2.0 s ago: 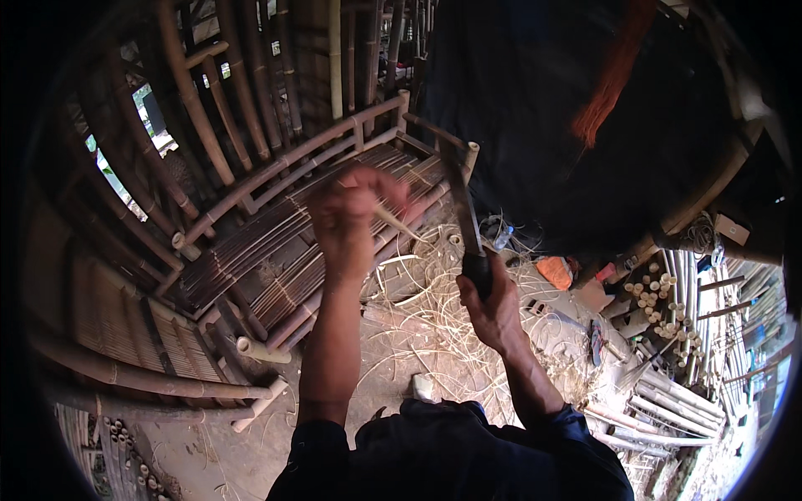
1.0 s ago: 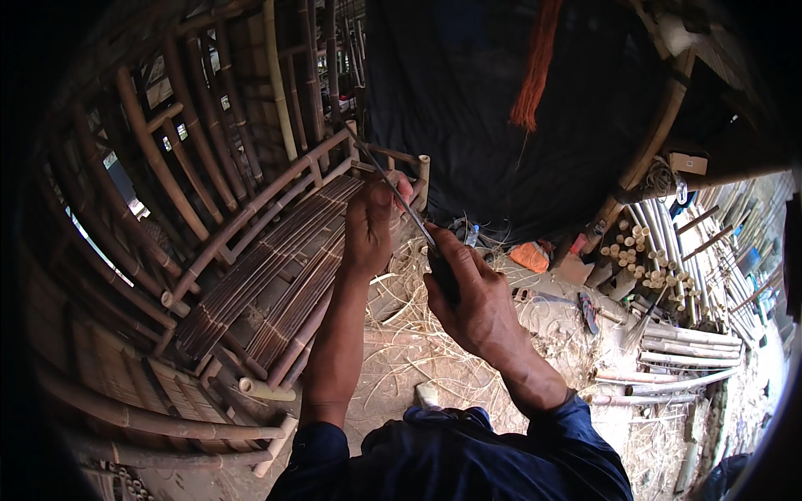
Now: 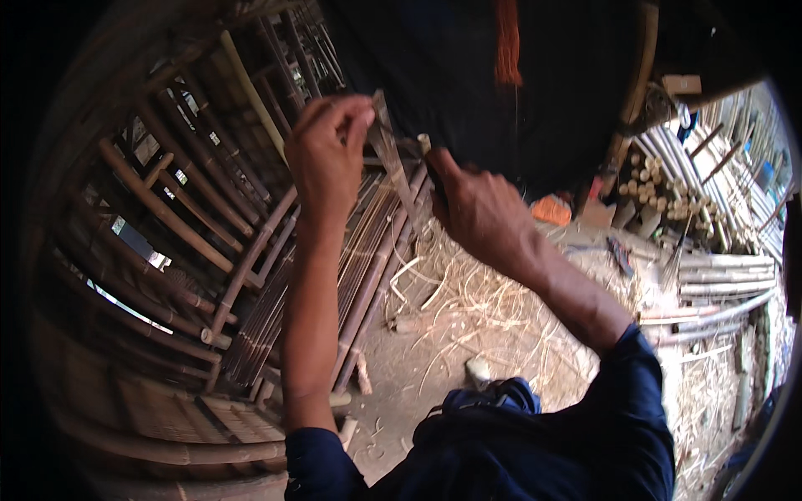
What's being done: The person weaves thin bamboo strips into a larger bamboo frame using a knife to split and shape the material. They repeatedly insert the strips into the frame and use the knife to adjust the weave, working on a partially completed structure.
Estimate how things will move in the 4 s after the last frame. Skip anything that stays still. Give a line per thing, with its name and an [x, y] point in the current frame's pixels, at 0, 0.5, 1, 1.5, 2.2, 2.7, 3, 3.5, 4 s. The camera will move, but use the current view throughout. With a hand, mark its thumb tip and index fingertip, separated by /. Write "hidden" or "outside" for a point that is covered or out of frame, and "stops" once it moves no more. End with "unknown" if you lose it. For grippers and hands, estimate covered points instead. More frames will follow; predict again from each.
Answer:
black-handled knife: [411, 155] [411, 167] [416, 172] [407, 181] [397, 204] [404, 242] [417, 265] [425, 258] [449, 251]
long bamboo strip: [395, 169] [400, 141] [386, 115] [368, 129] [361, 172] [349, 168] [355, 195] [321, 201] [329, 218]
long bamboo strip: hidden hidden [373, 121] [375, 131] [340, 181] [342, 183] [346, 198] [312, 217] [317, 238]
left hand: [373, 115]/[366, 96] [392, 74]/[376, 73] [391, 33]/[367, 30] [386, 138]/[379, 135] [366, 130]/[359, 137] [330, 73]/[317, 79] [345, 97]/[323, 105] [247, 116]/[236, 124] [154, 136]/[148, 158]
right hand: [444, 190]/[443, 157] [434, 201]/[434, 179] [431, 192]/[430, 183] [427, 199]/[423, 186] [415, 219]/[414, 215] [423, 253]/[422, 250] [437, 276]/[438, 273] [433, 268]/[434, 267] [459, 260]/[461, 259]

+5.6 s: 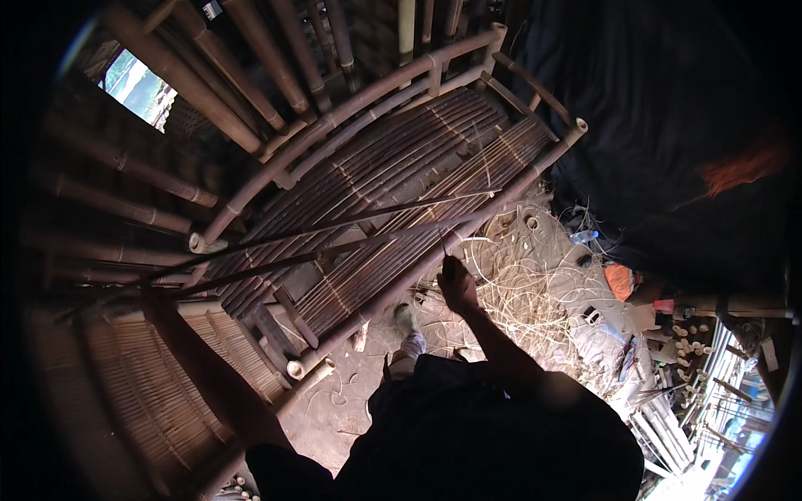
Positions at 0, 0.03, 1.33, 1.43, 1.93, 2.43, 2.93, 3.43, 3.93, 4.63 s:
black-handled knife: [445, 250] [446, 236] [403, 197] [415, 189] [400, 145] [417, 278] [489, 240] [564, 280] [538, 304] [509, 281]
long bamboo strip: [320, 254] [321, 248] [323, 230] [328, 222] [321, 189] [323, 226] [371, 260] [482, 317] [498, 315] [479, 279]
long bamboo strip: [320, 227] [321, 226] [319, 229] [323, 208] [314, 176] [346, 178] hidden hidden hidden hidden
left hand: [140, 279]/[146, 275] [148, 279]/[155, 275] [202, 278]/[209, 279] [203, 264]/[212, 265] [204, 254]/[214, 255] [222, 254]/[230, 257] [276, 335]/[281, 340] [357, 377]/[364, 374] [345, 374]/[349, 374] [461, 342]/[452, 341]
right hand: [439, 274]/[448, 258] [439, 264]/[448, 247] [406, 212]/[409, 215] [409, 203]/[411, 206] [396, 161]/[400, 163] [418, 294]/[423, 298] [476, 252]/[472, 257] [537, 280]/[540, 290] [535, 303]/[524, 303] [488, 308]/[490, 303]

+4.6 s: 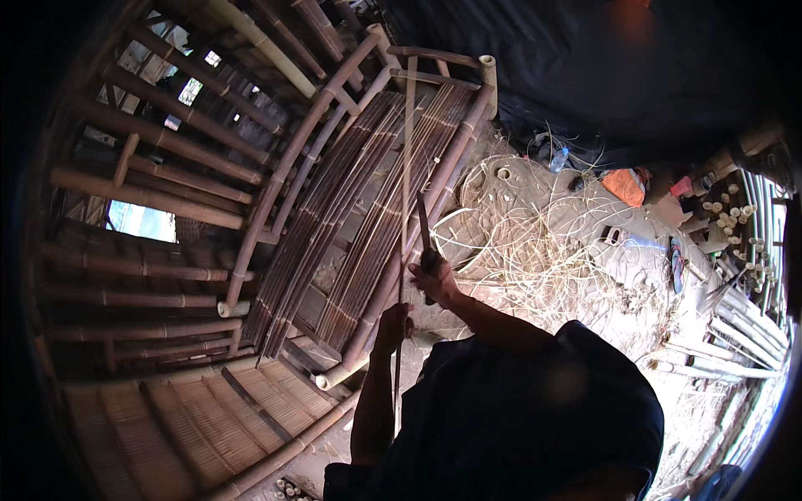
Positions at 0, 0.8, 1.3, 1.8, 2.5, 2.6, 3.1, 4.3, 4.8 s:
black-handled knife: [425, 233] [371, 282] [450, 161] [492, 95] [415, 216] [390, 247] [499, 96] [416, 165] [575, 59]
long bamboo strip: [403, 244] [383, 254] [414, 242] [436, 234] [405, 234] [403, 221] [443, 241] [403, 205] [453, 218]
left hand: [409, 306]/[409, 310] [395, 272]/[391, 258] [414, 335]/[410, 304] [403, 398]/[395, 362] [431, 260]/[411, 226] [435, 244]/[412, 212] [437, 368]/[410, 322] [413, 268]/[407, 244] [373, 421]/[372, 399]
right hand: [410, 265]/[420, 261] [408, 284]/[423, 269] [461, 171]/[486, 177] [506, 107]/[522, 118] [448, 226]/[458, 214] [433, 263]/[443, 247] [505, 114]/[518, 134] [444, 178]/[467, 173] [561, 58]/[573, 81]

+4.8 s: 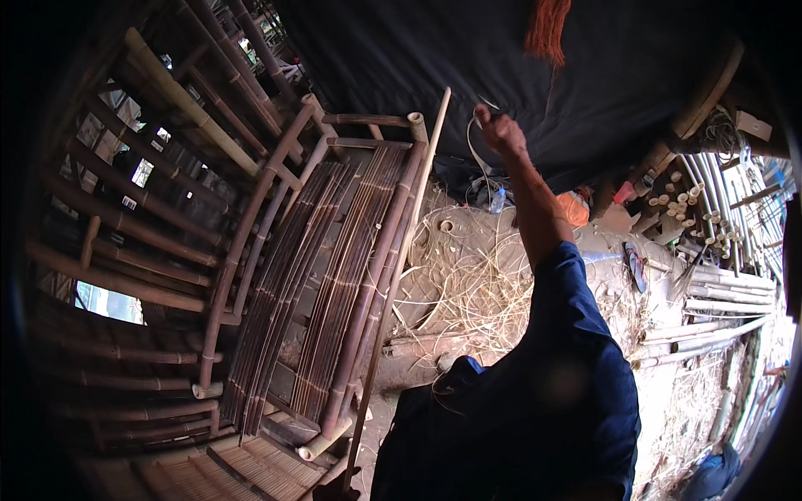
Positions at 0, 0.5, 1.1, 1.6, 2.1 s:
black-handled knife: [486, 109] [314, 335] [419, 148] [370, 280] [424, 163]
long bamboo strip: [392, 288] [320, 313] [366, 303] [362, 300] [393, 314]
left hand: [353, 483]/[348, 464] [344, 324]/[328, 305] [367, 464]/[344, 432] [360, 438]/[344, 405] [370, 450]/[355, 434]
right hand: [472, 112]/[488, 130] [348, 342]/[357, 323] [431, 161]/[446, 168] [399, 269]/[415, 256] [443, 175]/[458, 186]

